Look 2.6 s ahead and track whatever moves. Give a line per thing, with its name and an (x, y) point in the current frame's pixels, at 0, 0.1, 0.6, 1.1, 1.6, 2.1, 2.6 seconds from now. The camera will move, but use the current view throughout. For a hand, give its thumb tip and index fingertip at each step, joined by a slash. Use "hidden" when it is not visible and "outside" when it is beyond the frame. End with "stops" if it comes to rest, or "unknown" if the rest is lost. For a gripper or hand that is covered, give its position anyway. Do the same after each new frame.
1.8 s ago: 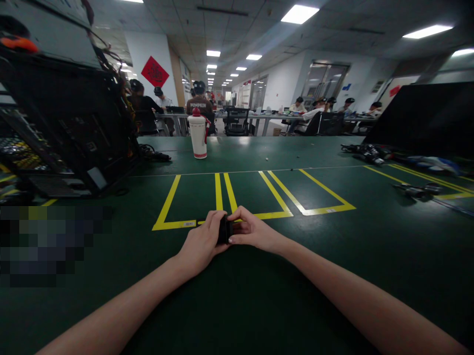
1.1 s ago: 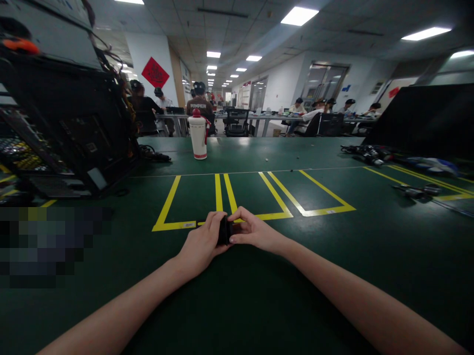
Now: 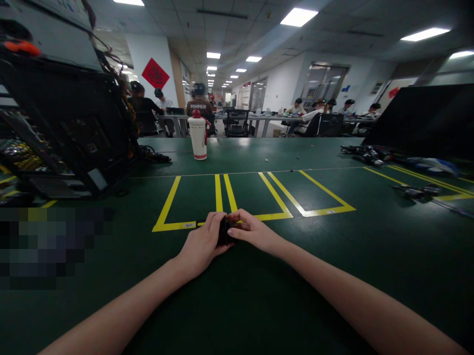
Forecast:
right hand: (231, 233)/(228, 222) (231, 237)/(229, 223) (231, 232)/(228, 221) (232, 233)/(230, 224) (233, 239)/(232, 223) stops

